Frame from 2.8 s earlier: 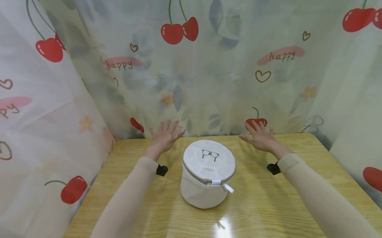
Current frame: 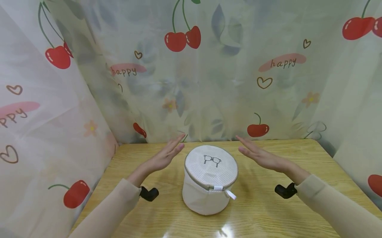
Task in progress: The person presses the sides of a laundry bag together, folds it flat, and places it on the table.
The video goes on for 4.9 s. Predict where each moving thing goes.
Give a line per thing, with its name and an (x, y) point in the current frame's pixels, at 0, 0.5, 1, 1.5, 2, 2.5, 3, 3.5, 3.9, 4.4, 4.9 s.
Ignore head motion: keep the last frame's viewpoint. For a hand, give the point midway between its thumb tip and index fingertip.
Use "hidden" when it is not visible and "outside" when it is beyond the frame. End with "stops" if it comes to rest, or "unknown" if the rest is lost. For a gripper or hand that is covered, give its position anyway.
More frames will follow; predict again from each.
white mesh laundry bag: (209, 179) (209, 179) (209, 179) (209, 179) (210, 180) (207, 182) (205, 184) (205, 185) (206, 188) (204, 187) (203, 179)
left hand: (185, 138) (185, 140) (187, 147) (191, 152) (195, 154) (198, 158) (198, 157) (207, 155) (209, 162) (204, 159) (199, 152)
right hand: (237, 142) (237, 144) (233, 152) (230, 156) (222, 160) (215, 162) (215, 163) (216, 164) (214, 163) (218, 167) (221, 173)

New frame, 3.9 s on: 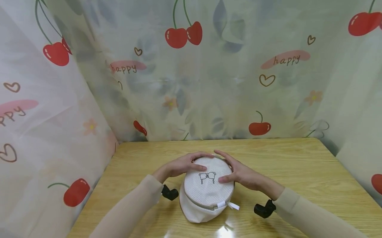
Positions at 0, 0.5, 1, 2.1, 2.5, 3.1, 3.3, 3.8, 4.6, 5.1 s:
white mesh laundry bag: (207, 187) (204, 186) (204, 178) (201, 184) (201, 185) (201, 184) (201, 183) (201, 184) (201, 189) (201, 191)
left hand: (210, 161) (205, 158) (200, 150) (198, 160) (198, 164) (196, 162) (195, 159) (197, 166) (198, 181) (199, 183)
right hand: (215, 162) (219, 166) (223, 172) (213, 176) (212, 178) (215, 172) (219, 164) (209, 168) (206, 179) (205, 182)

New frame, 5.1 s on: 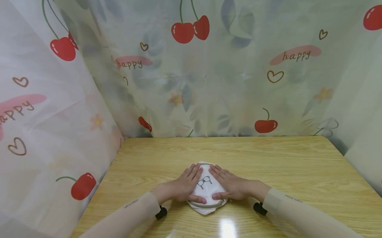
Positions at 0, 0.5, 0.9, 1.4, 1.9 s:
left hand: (204, 180) (204, 179) (202, 173) (213, 199) (216, 203)
right hand: (210, 179) (210, 178) (212, 161) (203, 159) (202, 168)

